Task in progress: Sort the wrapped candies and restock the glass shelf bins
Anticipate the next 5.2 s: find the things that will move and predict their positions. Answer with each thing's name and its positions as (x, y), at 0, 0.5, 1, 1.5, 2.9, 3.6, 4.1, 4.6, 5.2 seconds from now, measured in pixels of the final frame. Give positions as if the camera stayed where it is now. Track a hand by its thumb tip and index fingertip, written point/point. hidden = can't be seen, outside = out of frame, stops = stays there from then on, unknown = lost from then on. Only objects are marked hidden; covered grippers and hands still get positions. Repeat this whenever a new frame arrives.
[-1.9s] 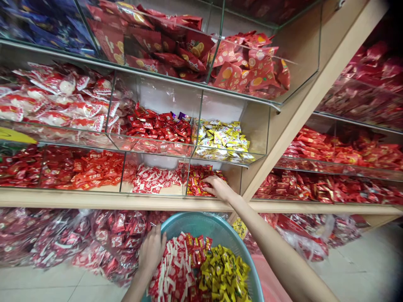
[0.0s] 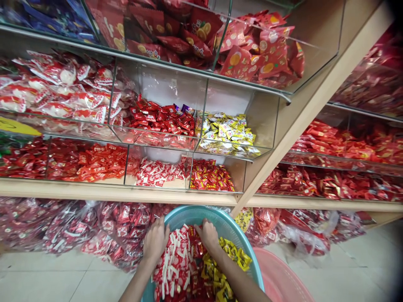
bunch of red-and-yellow wrapped candies: hidden hidden hidden hidden (220, 172) (216, 180) (215, 178) (216, 179) (209, 203)
right hand: (198, 225)/(202, 223) (205, 183)/(203, 184) (210, 182)/(212, 180) (209, 189)/(209, 185) (217, 175)/(220, 177) (209, 186)/(217, 183) (209, 187)/(215, 176) (215, 187)/(218, 181) (206, 208)/(214, 210)

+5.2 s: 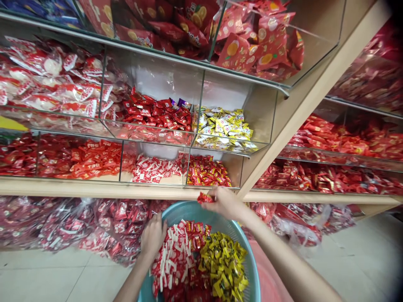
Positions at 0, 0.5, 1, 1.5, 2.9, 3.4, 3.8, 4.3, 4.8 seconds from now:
bunch of red-and-yellow wrapped candies: (205, 199) (203, 222) (201, 224) (206, 224) (203, 228) hidden hidden hidden hidden
right hand: (202, 204)/(211, 205) (205, 226)/(208, 223) (203, 228)/(206, 226) (209, 227)/(211, 223) (195, 243)/(196, 242) (192, 222)/(195, 228) (213, 175)/(208, 173) (212, 179)/(208, 174) (204, 181)/(204, 177)

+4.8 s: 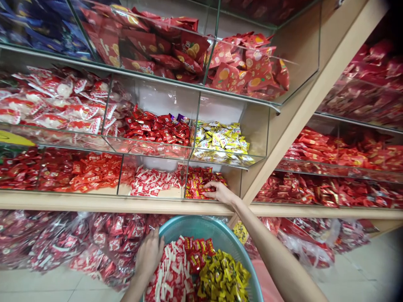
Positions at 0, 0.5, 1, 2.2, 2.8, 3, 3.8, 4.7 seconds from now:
bunch of red-and-yellow wrapped candies: (208, 190) (209, 190) (209, 190) (208, 186) (209, 186) (208, 187) (198, 248) (196, 256)
right hand: (203, 194)/(204, 190) (203, 194)/(203, 189) (203, 195)/(203, 190) (208, 190)/(205, 183) (210, 189)/(207, 183) (207, 192)/(205, 184) (197, 254)/(197, 250) (198, 261)/(199, 252)

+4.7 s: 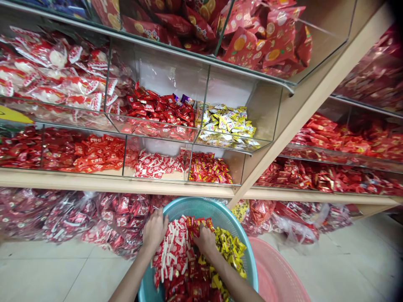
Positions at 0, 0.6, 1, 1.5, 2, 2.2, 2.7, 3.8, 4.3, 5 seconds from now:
right hand: (198, 236)/(200, 229) (202, 231)/(205, 230) (201, 233)/(205, 233) (207, 225)/(212, 226) (205, 228)/(212, 227) (203, 216)/(207, 218) (197, 172)/(204, 170) unknown

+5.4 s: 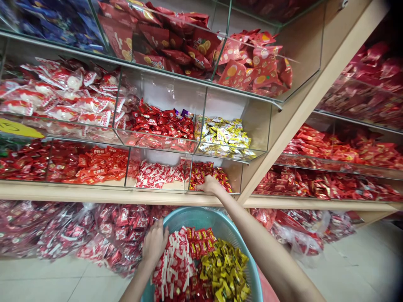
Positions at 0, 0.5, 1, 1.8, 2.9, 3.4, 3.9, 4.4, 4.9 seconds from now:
bunch of red-and-yellow wrapped candies: (202, 184) (206, 185) (209, 228) (207, 226) (197, 229) stops
right hand: (195, 189)/(203, 185) (200, 188)/(206, 191) (209, 232)/(213, 228) (209, 231)/(210, 229) (195, 226)/(199, 220) (198, 225)/(198, 222) (193, 229)/(192, 220) (218, 187)/(211, 185) (216, 189)/(213, 189)

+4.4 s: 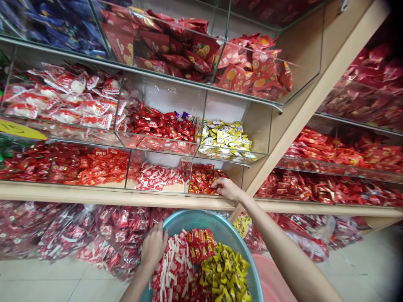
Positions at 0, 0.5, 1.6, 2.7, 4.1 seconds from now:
bunch of red-and-yellow wrapped candies: hidden hidden (206, 185) (209, 172) (205, 176)
right hand: (218, 189)/(211, 187) (217, 192)/(213, 191) (208, 192)/(204, 189) (207, 176)/(211, 176) (200, 178)/(204, 179)

